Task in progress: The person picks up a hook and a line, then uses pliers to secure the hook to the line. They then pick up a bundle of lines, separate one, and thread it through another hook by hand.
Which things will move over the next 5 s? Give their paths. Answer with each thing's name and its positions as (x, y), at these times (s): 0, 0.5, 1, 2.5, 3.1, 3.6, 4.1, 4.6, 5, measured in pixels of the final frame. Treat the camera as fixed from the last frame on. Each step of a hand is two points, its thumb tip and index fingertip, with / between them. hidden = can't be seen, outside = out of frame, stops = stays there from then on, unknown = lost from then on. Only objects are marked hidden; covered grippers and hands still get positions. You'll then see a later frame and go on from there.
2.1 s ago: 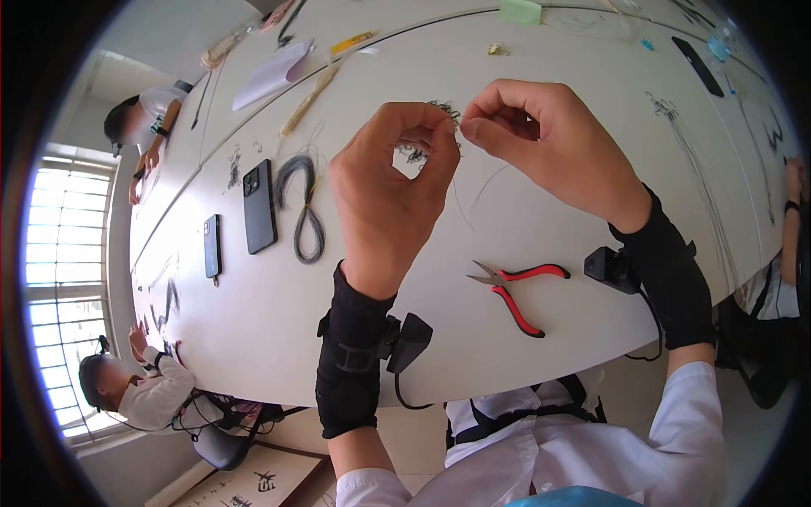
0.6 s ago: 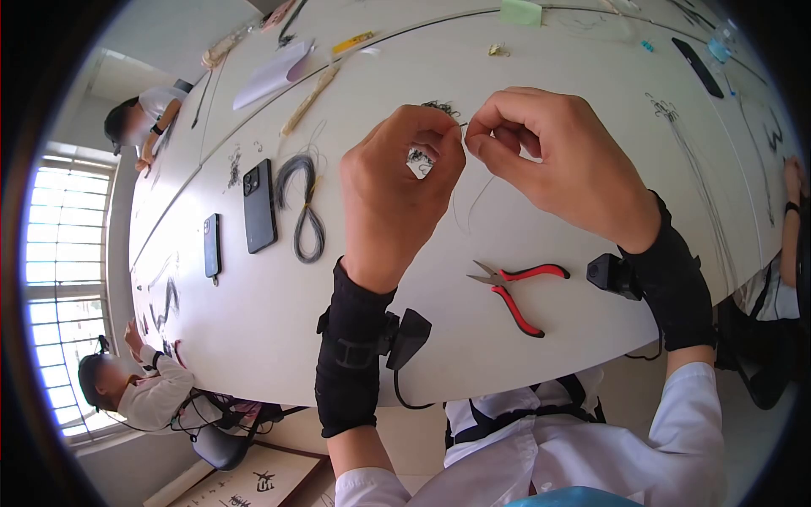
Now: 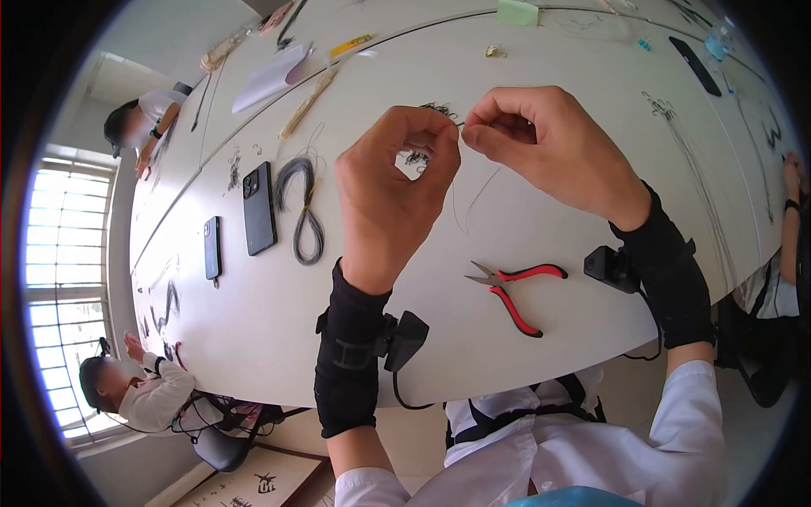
small dark fishing hook: (459, 124) (479, 139) (458, 129) (450, 115) (447, 120) (447, 124) hidden hidden hidden
thin fishing line: (475, 198) (475, 201) (475, 204) hidden hidden (506, 211) (478, 178) (452, 148) (463, 122)
left hand: (447, 137)/(440, 131) (466, 149)/(460, 138) (448, 138)/(442, 130) (444, 127)/(440, 124) (434, 119)/(438, 122) (429, 120)/(442, 122) (420, 121)/(435, 128) (409, 113)/(426, 117) (335, 97)/(350, 102)
right hand: (474, 139)/(479, 137) (477, 122)/(482, 122) (471, 142)/(476, 128) (463, 148)/(433, 141) (459, 132)/(453, 132) (461, 129)/(461, 136) (458, 132)/(459, 140) (471, 146)/(474, 158) (583, 179)/(587, 180)

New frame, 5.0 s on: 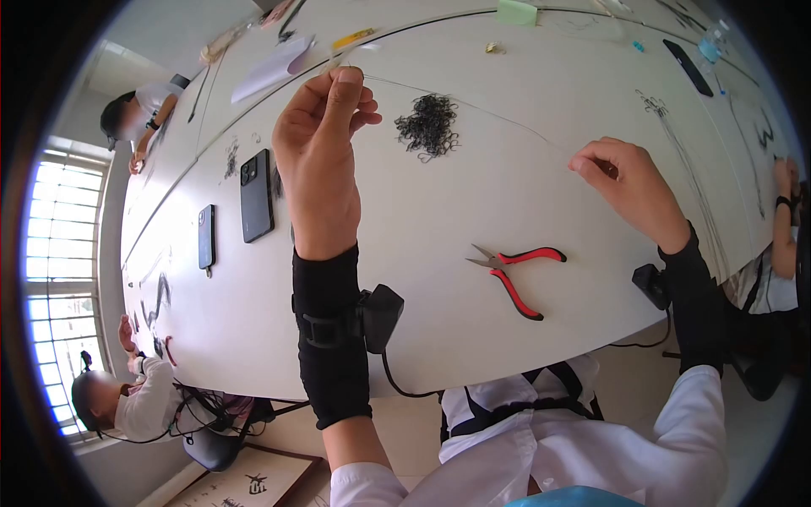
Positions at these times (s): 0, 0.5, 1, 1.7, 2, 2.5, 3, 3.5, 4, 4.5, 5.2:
red-handled pliers: (503, 265) (503, 266) (543, 143) (531, 144) (610, 92) (742, 114) (761, 150) (626, 85) (528, 82) (520, 82) (530, 80)
small dark fishing hook: hidden hidden hidden hidden hidden hidden hidden hidden (511, 126) (502, 137) (505, 110)
thin fishing line: (469, 105) (473, 166) (478, 166) (486, 162) (517, 72) (589, 63) (567, 83) (547, 157) (537, 164) (532, 175) hidden
left hand: (351, 72)/(364, 80) (425, 88)/(423, 92) (467, 98)/(451, 98) (478, 107)/(465, 105) (463, 108)/(459, 111) (440, 105)/(443, 109) (426, 101)/(429, 109) (474, 108)/(482, 121) (481, 119)/(501, 136) (486, 129)/(497, 141) (487, 111)/(496, 113)
right hand: (581, 166)/(584, 168) (520, 300)/(515, 256) (533, 165)/(542, 137) (525, 160)/(535, 144) (612, 102)/(601, 104) (743, 104)/(732, 110) (762, 139)/(753, 144) (614, 118)/(605, 88) (525, 115)/(513, 90) (517, 114)/(506, 88) (519, 105)/(503, 92)

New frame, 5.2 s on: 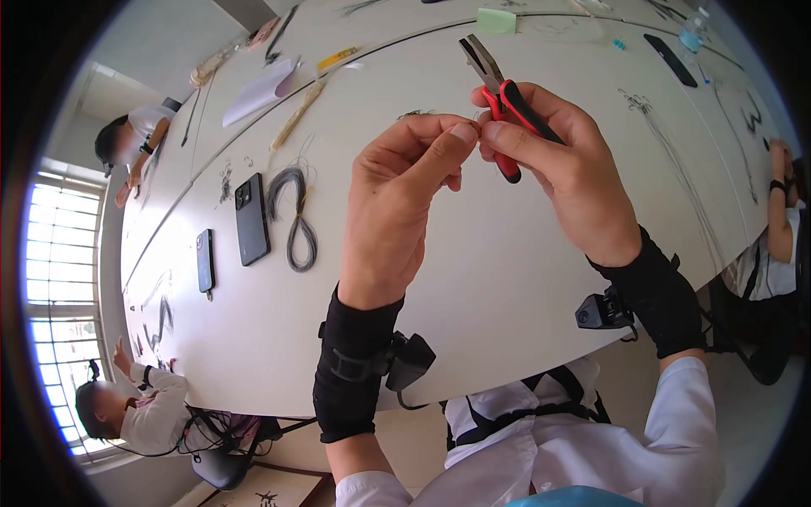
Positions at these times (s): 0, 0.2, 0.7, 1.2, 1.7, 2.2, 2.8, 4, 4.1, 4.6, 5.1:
red-handled pliers: (501, 96) (502, 92) (493, 93) (488, 106) (464, 134) (460, 136) (460, 138) (498, 92) (496, 92) (483, 209) (490, 239)
small dark fishing hook: (479, 128) (484, 133) (477, 132) (482, 144) (397, 100) (402, 103) (403, 107) (473, 127) (472, 129) (405, 107) (457, 119)
thin fishing line: hidden hidden hidden (487, 193) hidden hidden hidden (484, 180) (484, 180) (535, 162) (469, 180)
left hand: (460, 132)/(470, 132) (467, 135)/(477, 138) (454, 130)/(455, 116) (463, 154)/(468, 140) (393, 119)/(382, 113) (401, 117)/(387, 116) (396, 123)/(384, 119) (453, 147)/(448, 132) (457, 149)/(449, 134) (396, 117)/(394, 116) (438, 126)/(448, 132)
right hand: (491, 123)/(477, 109) (502, 118)/(481, 111) (501, 118)/(469, 114) (499, 124)/(487, 144) (466, 142)/(459, 147) (462, 151)/(462, 151) (461, 152)/(461, 156) (487, 126)/(478, 83) (485, 129)/(474, 85) (492, 235)/(490, 204) (473, 211)/(481, 160)

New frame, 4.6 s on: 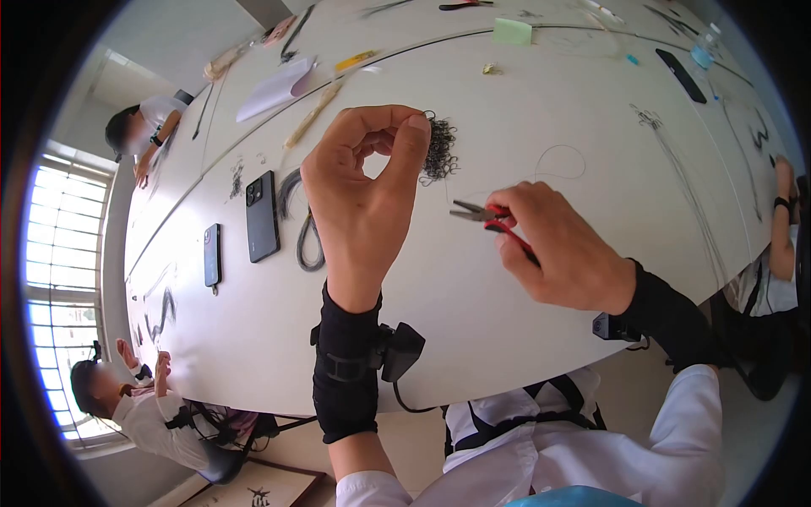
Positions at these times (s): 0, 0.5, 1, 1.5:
red-handled pliers: (497, 218) (502, 248) stops
small dark fishing hook: (430, 115) (479, 130) (499, 132) hidden
thin fishing line: (551, 175) (488, 190) (505, 177) (624, 129)
left hand: (420, 124)/(418, 123) (461, 136)/(470, 142) (480, 145)/(489, 137) (408, 148)/(417, 147)
right hand: (504, 243)/(504, 213) (489, 219)/(499, 170) (535, 179)/(510, 168) unknown

